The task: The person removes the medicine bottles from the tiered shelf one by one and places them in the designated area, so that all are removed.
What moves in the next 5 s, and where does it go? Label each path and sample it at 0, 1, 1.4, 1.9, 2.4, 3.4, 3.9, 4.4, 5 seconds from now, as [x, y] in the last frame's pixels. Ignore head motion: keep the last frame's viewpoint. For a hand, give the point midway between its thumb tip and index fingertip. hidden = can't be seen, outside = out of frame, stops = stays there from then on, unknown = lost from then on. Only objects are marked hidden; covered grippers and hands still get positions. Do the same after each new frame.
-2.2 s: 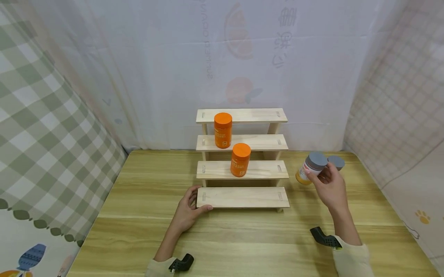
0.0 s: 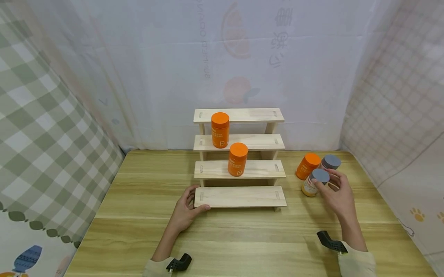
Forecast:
right hand: [328, 175] [317, 167] [305, 162] [290, 157] [273, 146] [244, 130] [233, 126] [222, 127] [226, 126]

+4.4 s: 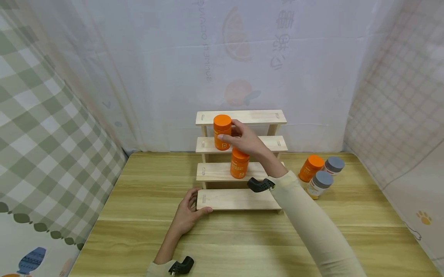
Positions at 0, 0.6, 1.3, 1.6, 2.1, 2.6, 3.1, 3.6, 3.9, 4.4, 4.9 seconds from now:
orange medicine bottle: [223, 132] [225, 131] [240, 131] [246, 131] [258, 135] [271, 143] [284, 153] [300, 160] [310, 163] [329, 164] [351, 168]
right hand: [224, 129] [228, 128] [242, 127] [249, 128] [262, 132] [275, 139] [289, 151] [305, 157] [316, 160] [336, 162] [359, 166]

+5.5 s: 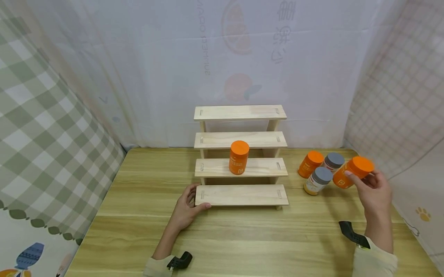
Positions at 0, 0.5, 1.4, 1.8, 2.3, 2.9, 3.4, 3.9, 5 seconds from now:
orange medicine bottle: [352, 172] [346, 179] [342, 183] stops
right hand: [360, 170] [352, 178] [348, 181] [350, 178] [355, 167] [338, 160] [319, 159] [298, 161] [266, 164]

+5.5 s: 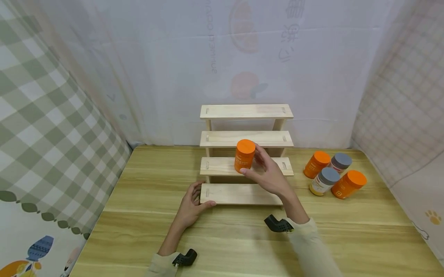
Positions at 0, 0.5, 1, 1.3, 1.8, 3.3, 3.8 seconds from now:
orange medicine bottle: [244, 156] [244, 156] [246, 158] [251, 159] [263, 161] [310, 172] [320, 182]
right hand: [250, 156] [242, 156] [245, 156] [249, 158] [262, 159] [311, 171] [321, 180]

